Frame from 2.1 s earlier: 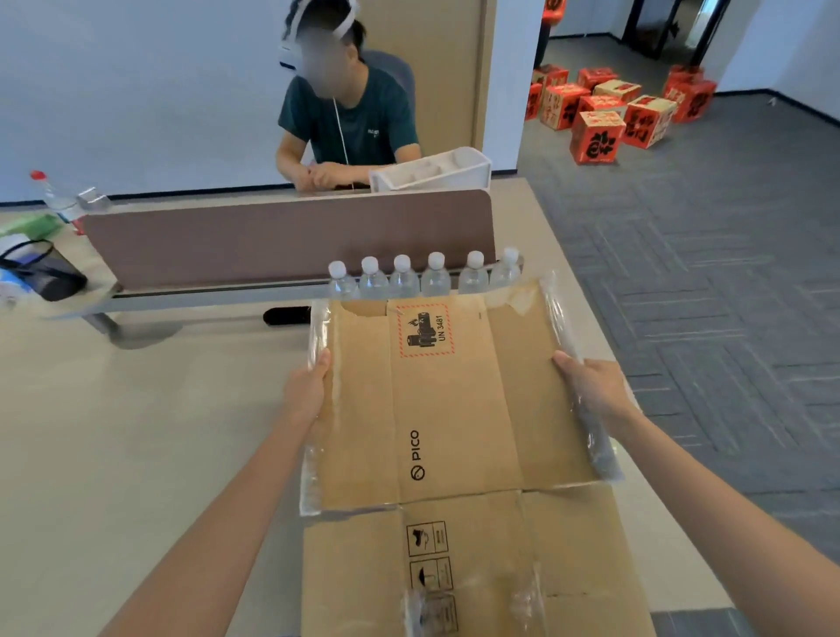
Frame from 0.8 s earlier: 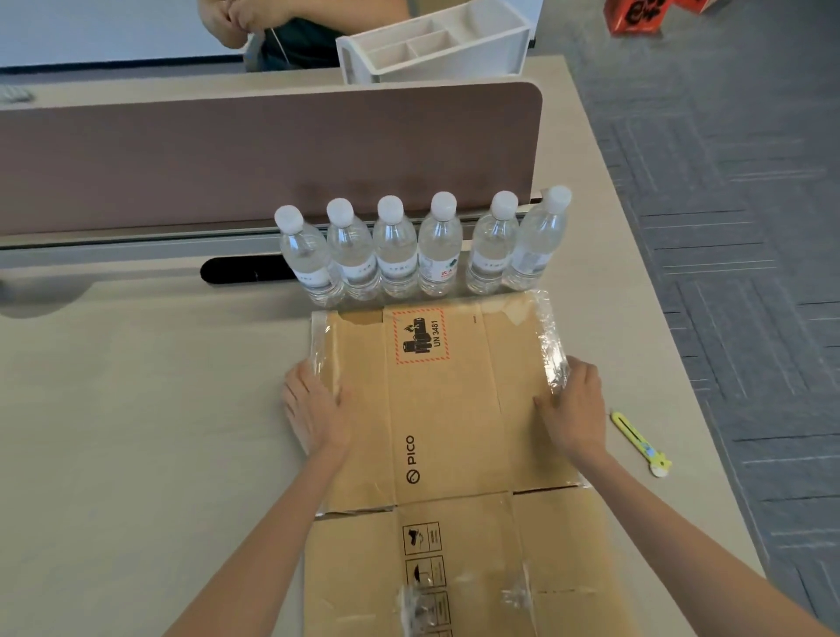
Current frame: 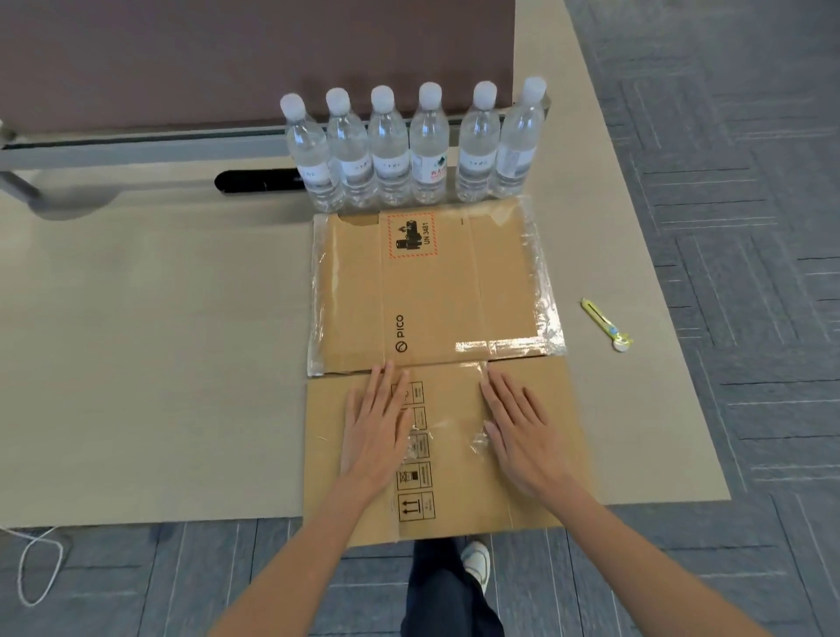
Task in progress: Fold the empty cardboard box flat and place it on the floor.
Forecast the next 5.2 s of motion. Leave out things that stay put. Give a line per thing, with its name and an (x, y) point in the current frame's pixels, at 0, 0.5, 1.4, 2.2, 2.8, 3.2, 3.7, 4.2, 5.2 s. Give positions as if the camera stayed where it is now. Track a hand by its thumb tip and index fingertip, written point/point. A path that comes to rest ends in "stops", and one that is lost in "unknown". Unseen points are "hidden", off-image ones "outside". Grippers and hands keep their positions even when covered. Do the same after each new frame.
flattened brown cardboard box: (441, 364) (440, 362) (439, 362) (436, 362) (420, 370) (424, 387) (517, 445) outside hidden
left hand: (405, 410)/(399, 370) (405, 411)/(399, 371) (355, 375)/(344, 341) (323, 382)/(307, 367) (327, 357)/(327, 374) (330, 349)/(301, 380) (400, 373)/(382, 409) outside unknown
right hand: (492, 418)/(492, 378) (490, 419)/(492, 379) (507, 378)/(527, 338) (545, 375)/(572, 350) (539, 357)/(564, 383) (529, 362)/(536, 386) (679, 445)/(672, 456) unknown

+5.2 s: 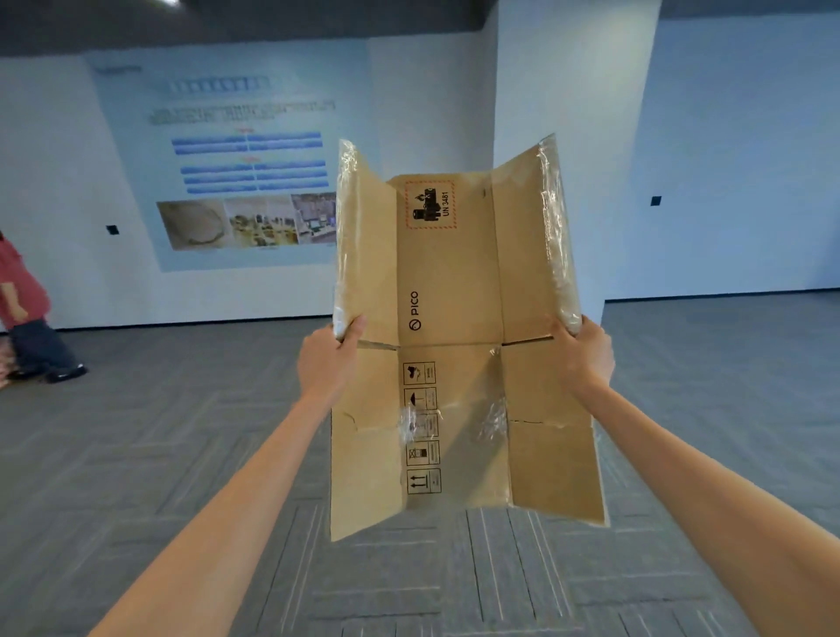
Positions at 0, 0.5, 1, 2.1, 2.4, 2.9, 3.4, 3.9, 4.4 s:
flattened brown cardboard box: (450, 344) (439, 249) (413, 224) (394, 243) (394, 257) (400, 313) (409, 351) (415, 356) (415, 359)
left hand: (361, 318)/(344, 356) (383, 235)/(377, 259) (371, 214)/(367, 229) (370, 235)/(366, 241) (372, 251)/(368, 254) (382, 309)/(379, 313) (391, 349)/(389, 352) (397, 355)/(394, 356) (406, 357)/(405, 353)
right hand: (554, 318)/(555, 335) (505, 228)/(506, 240) (457, 210)/(459, 219) (418, 236)/(421, 241) (417, 254)/(420, 257) (423, 314)/(424, 312) (430, 350)/(431, 348) (437, 355)/(438, 352) (427, 358)/(429, 354)

